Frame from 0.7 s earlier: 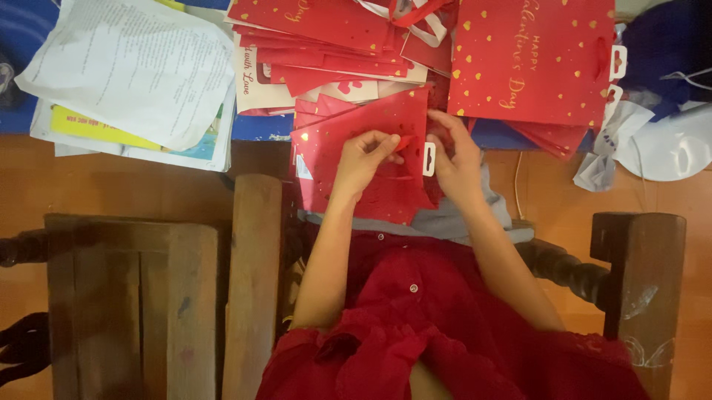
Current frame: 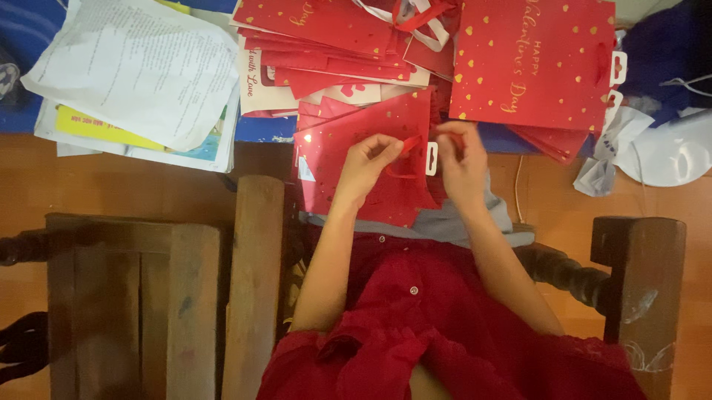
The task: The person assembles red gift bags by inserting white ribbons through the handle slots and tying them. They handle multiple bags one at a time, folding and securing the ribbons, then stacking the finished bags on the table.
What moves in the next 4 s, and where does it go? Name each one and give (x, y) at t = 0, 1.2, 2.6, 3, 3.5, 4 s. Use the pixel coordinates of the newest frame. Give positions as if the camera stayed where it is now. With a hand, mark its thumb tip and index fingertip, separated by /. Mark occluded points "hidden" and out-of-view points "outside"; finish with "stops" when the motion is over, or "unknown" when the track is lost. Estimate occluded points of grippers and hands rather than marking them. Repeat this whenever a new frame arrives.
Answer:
red Valentine's gift bag: (365, 159) (370, 159) (361, 149) (381, 193) (411, 96) (369, 119)
left hand: (399, 144)/(403, 147) (427, 160)/(419, 148) (396, 170)/(387, 175) (434, 214)/(411, 209) (406, 171)/(401, 165) (441, 152)/(418, 129)
right hand: (445, 137)/(448, 126) (443, 146)/(441, 128) (480, 159)/(484, 119) (452, 179)/(430, 155) (464, 146)/(463, 133) (459, 135)/(457, 110)

